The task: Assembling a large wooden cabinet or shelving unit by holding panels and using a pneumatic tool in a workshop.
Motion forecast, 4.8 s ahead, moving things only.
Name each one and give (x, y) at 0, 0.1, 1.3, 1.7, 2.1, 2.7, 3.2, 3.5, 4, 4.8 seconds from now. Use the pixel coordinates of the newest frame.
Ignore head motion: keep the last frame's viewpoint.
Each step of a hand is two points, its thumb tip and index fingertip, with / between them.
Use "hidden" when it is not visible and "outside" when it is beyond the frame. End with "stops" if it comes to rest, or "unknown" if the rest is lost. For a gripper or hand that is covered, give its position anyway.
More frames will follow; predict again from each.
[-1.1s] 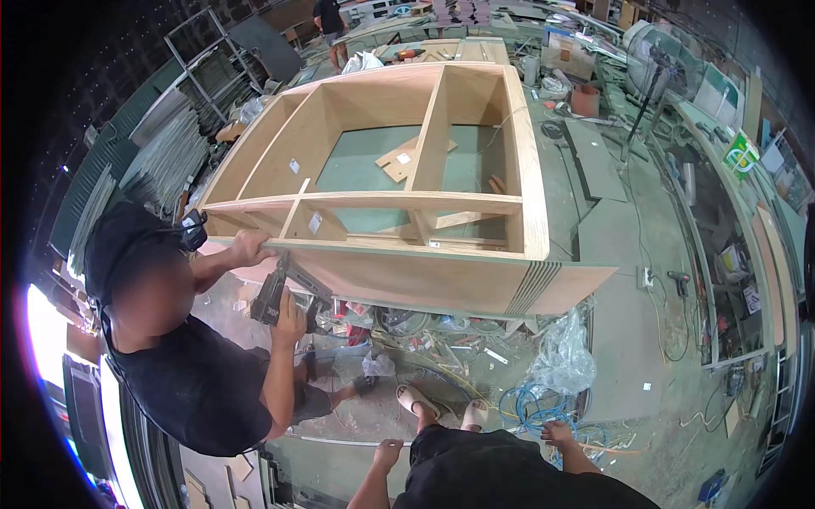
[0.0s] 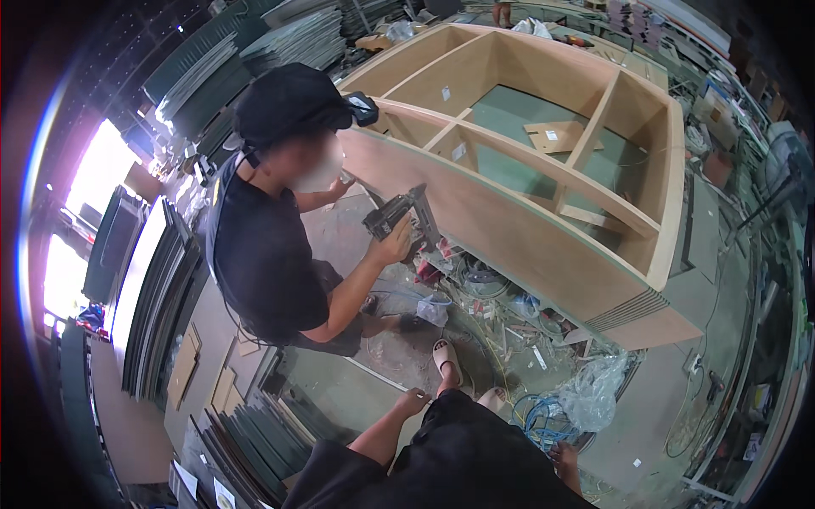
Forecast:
short light wooden strip: hidden hidden hidden hidden (395, 143) (395, 143) (398, 146) (400, 147) (404, 150) (449, 162)
left hand: (432, 396)/(423, 394) (432, 396)/(424, 395) (429, 395)/(421, 395) (426, 359)/(420, 358) (463, 297)/(460, 293) (484, 246)/(469, 250) (454, 277)/(450, 282) (414, 337)/(412, 348) (412, 297)/(409, 303) (482, 214)/(471, 178)
right hand: (559, 440)/(557, 441) (558, 440)/(556, 441) (558, 428)/(557, 428) (534, 379)/(535, 353) (560, 234)/(548, 215) (424, 138)/(420, 135) (418, 189)/(418, 189) (412, 190)/(412, 187) (401, 144)/(397, 145) (509, 193)/(500, 180)

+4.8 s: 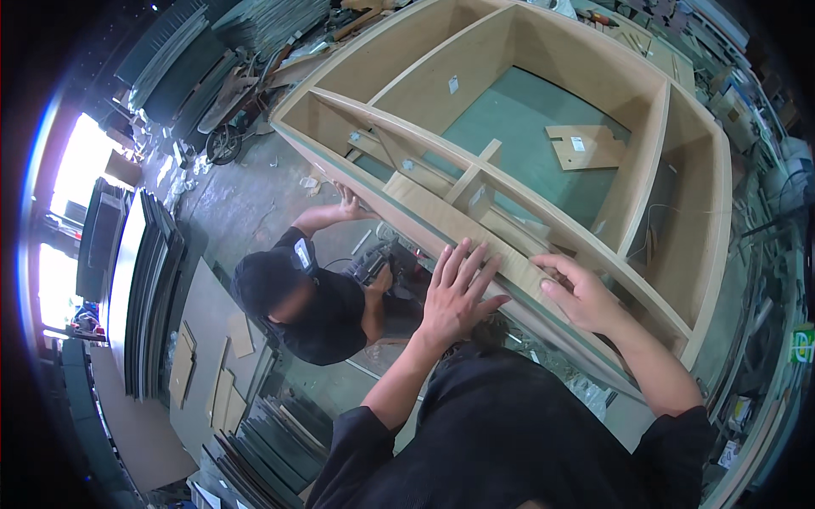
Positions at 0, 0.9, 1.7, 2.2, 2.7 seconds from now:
right hand: (544, 285)/(533, 260) (537, 325)/(527, 275) unknown

